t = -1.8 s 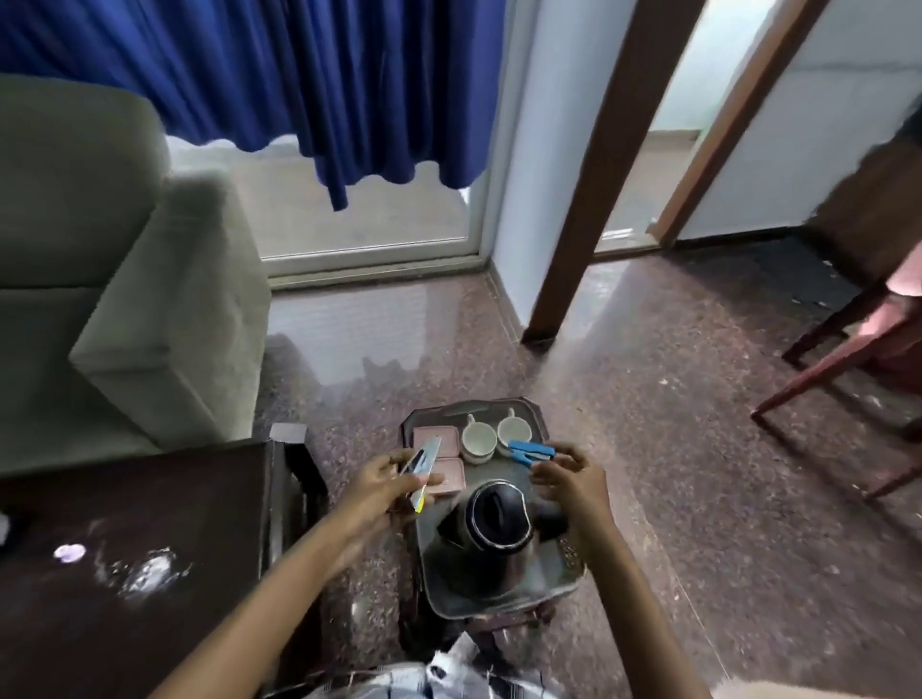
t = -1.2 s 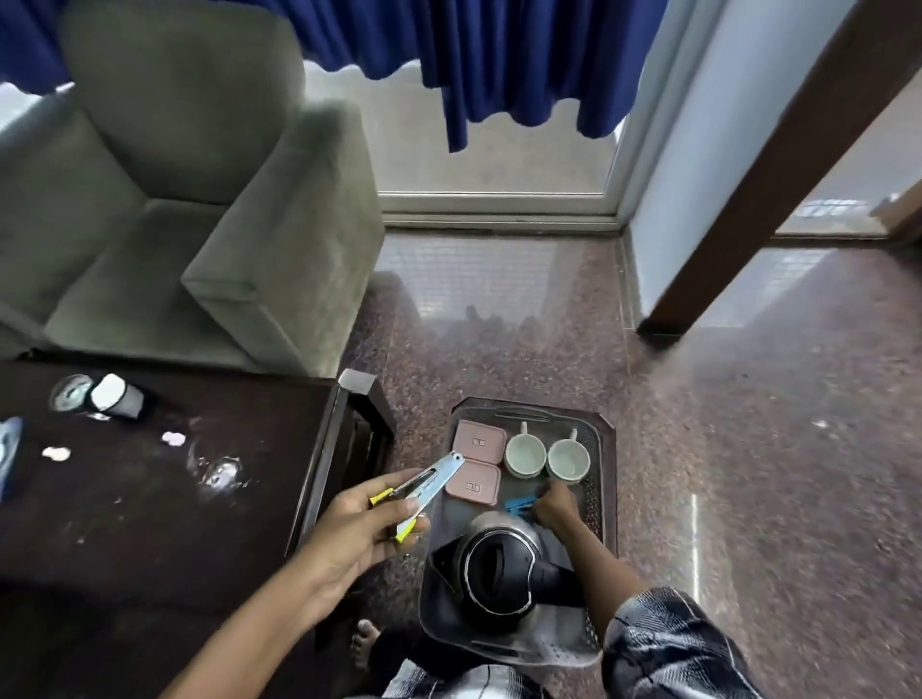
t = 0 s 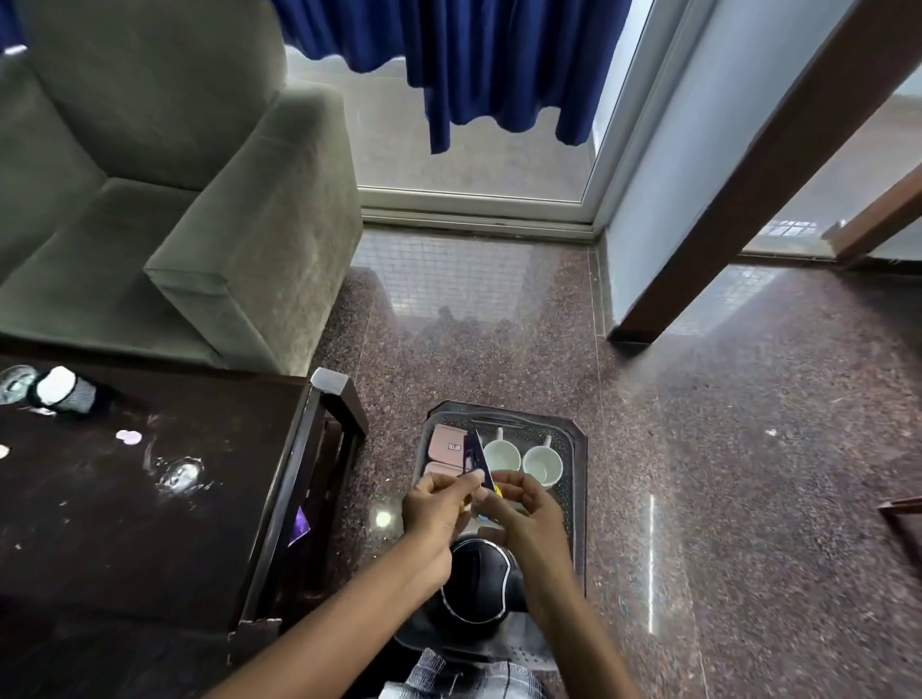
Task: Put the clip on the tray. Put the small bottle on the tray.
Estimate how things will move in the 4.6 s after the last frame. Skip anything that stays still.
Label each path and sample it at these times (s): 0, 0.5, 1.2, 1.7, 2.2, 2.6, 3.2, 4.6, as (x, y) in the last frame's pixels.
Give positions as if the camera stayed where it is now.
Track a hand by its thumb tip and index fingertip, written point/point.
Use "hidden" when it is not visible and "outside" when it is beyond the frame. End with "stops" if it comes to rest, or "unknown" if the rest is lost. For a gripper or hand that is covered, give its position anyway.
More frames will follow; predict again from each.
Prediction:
bunch of pale blue and yellow clips: (478, 468) (527, 503) (503, 505) stops
left hand: (485, 472)/(461, 483) (440, 488)/(444, 475) (386, 515)/(392, 500) (380, 525)/(389, 509) (327, 538)/(335, 524) (20, 694)/(18, 685) outside outside
right hand: (475, 494)/(484, 484) (546, 500)/(535, 494) (518, 506)/(517, 491) (519, 505)/(516, 496) (482, 474)/(470, 465) (188, 582)/(151, 594) outside outside

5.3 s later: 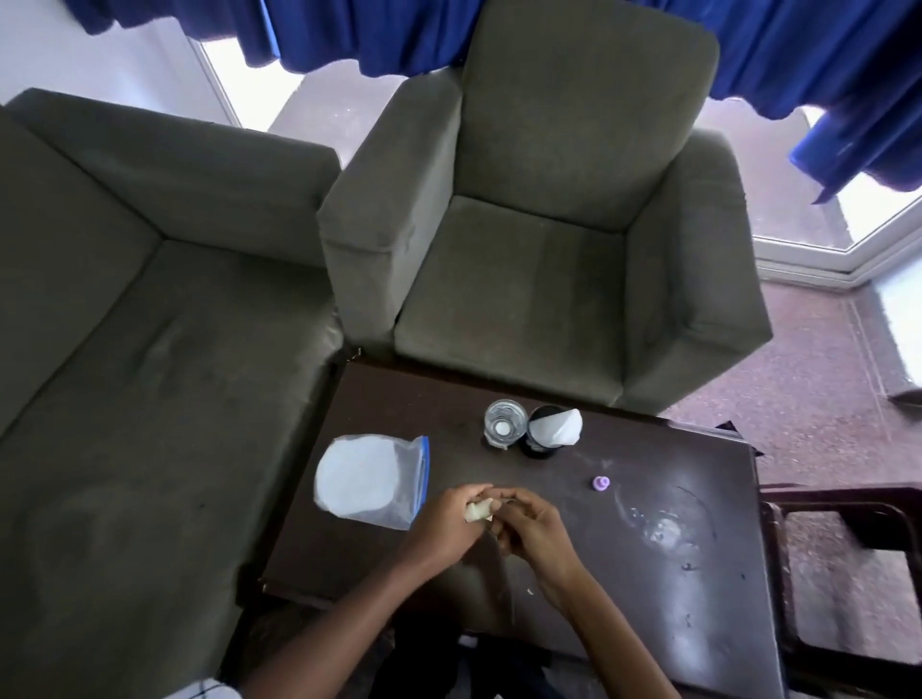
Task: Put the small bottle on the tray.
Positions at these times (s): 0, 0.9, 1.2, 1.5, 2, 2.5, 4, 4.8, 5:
small cream bottle: (480, 509) (510, 477) (532, 476) (559, 469) (585, 564) outside outside outside outside
small purple bottle: (601, 483) (596, 489) (610, 492) (639, 506) (689, 652) outside outside outside outside
left hand: (496, 512)/(496, 487) (525, 485)/(527, 468) (550, 486)/(551, 467) (576, 479)/(583, 462) (600, 588)/(621, 571) outside outside outside outside
right hand: (494, 506)/(482, 500) (599, 496)/(594, 497) (616, 499)/(629, 496) (647, 515)/(669, 519) (698, 676)/(713, 671) outside outside outside outside

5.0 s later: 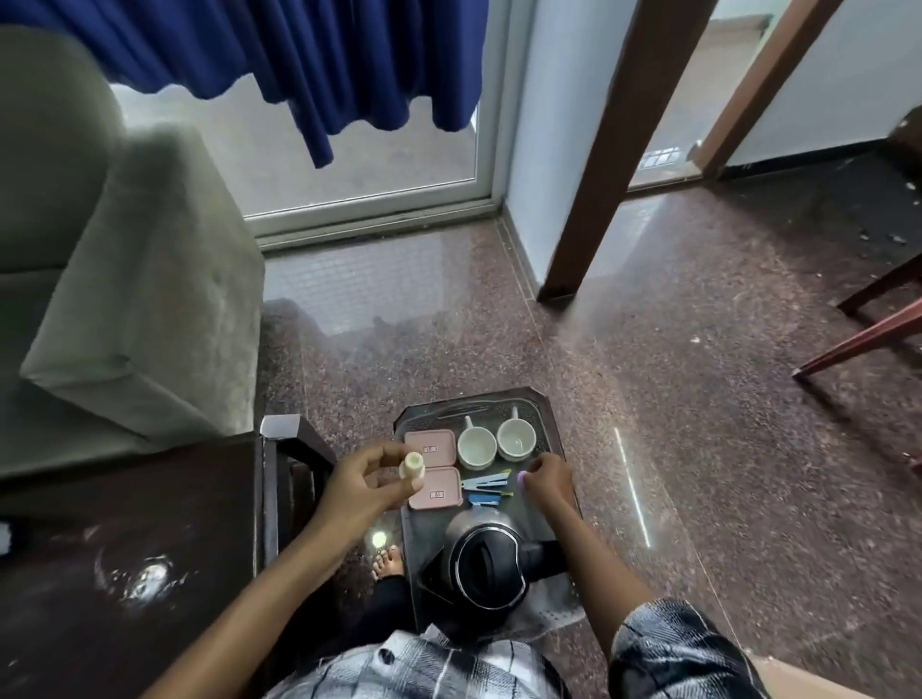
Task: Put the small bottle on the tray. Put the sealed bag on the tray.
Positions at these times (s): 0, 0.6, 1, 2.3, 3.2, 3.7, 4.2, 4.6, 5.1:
small cream bottle: (412, 467) (397, 482) (449, 470) (525, 467) (529, 476) hidden hidden hidden hidden
left hand: (421, 481)/(417, 452) (406, 498)/(403, 470) (454, 487)/(458, 458) (382, 488)/(397, 469) (389, 498)/(404, 479) (414, 509)/(425, 493) outside/(153, 685) outside outside
right hand: (522, 477)/(525, 477) (524, 485)/(522, 476) (473, 481)/(469, 467) (533, 459)/(532, 455) (543, 464)/(541, 466) (443, 481)/(440, 476) (192, 665)/(167, 686) outside outside

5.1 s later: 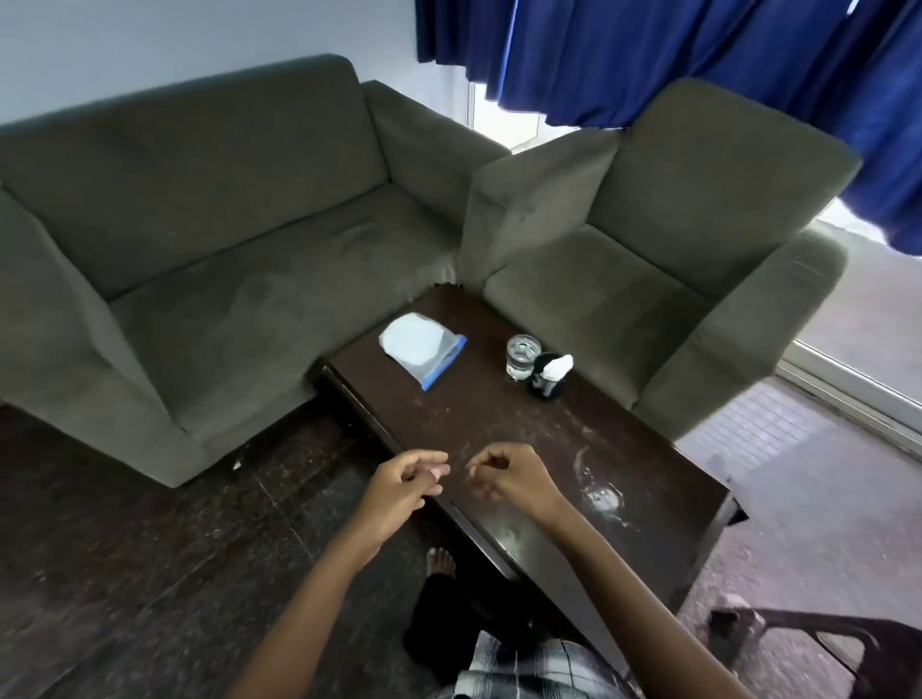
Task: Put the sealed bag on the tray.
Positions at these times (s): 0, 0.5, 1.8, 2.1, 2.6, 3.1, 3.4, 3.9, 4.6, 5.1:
zip bag with white contents: (422, 347) (422, 347) (424, 314) (432, 257) (441, 281) (443, 289) (450, 268) (460, 248) (502, 225) (508, 233)
left hand: (440, 466)/(454, 458) (378, 323)/(388, 316) (347, 246)/(353, 243) (392, 236)/(404, 229) (466, 270)/(470, 264) (472, 269)/(483, 261) (468, 232)/(486, 237) (474, 202)/(490, 210) (481, 197)/(506, 175) (486, 231)/(510, 196)
right hand: (474, 475)/(470, 477) (430, 348)/(421, 346) (438, 318)/(437, 312) (455, 266)/(444, 260) (476, 246)/(476, 252) (506, 233)/(502, 240) (523, 266)/(520, 267) (558, 231)/(566, 223) (536, 246)/(538, 240) (521, 259)/(556, 221)

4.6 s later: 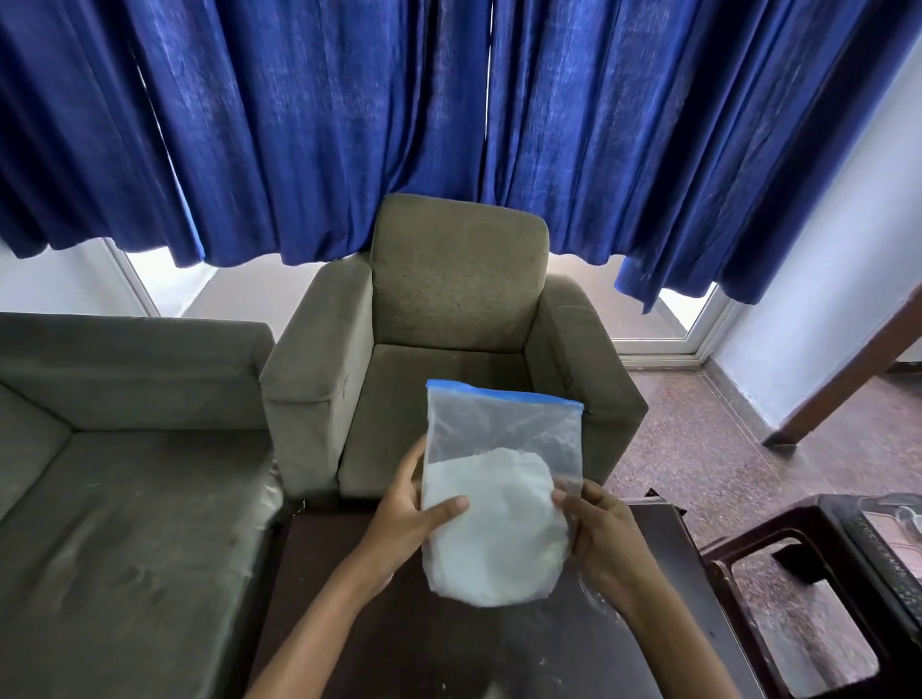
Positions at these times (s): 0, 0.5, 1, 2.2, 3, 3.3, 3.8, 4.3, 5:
zip bag with white contents: (498, 502) (502, 500) (505, 506) (577, 599) outside outside outside outside outside
left hand: (473, 499)/(443, 432) (459, 509)/(470, 455) (465, 506)/(455, 495) (569, 547)/(582, 561) outside outside outside outside outside
right hand: (550, 497)/(543, 486) (557, 529)/(548, 455) (569, 493)/(569, 486) (601, 593)/(603, 575) outside outside outside outside outside

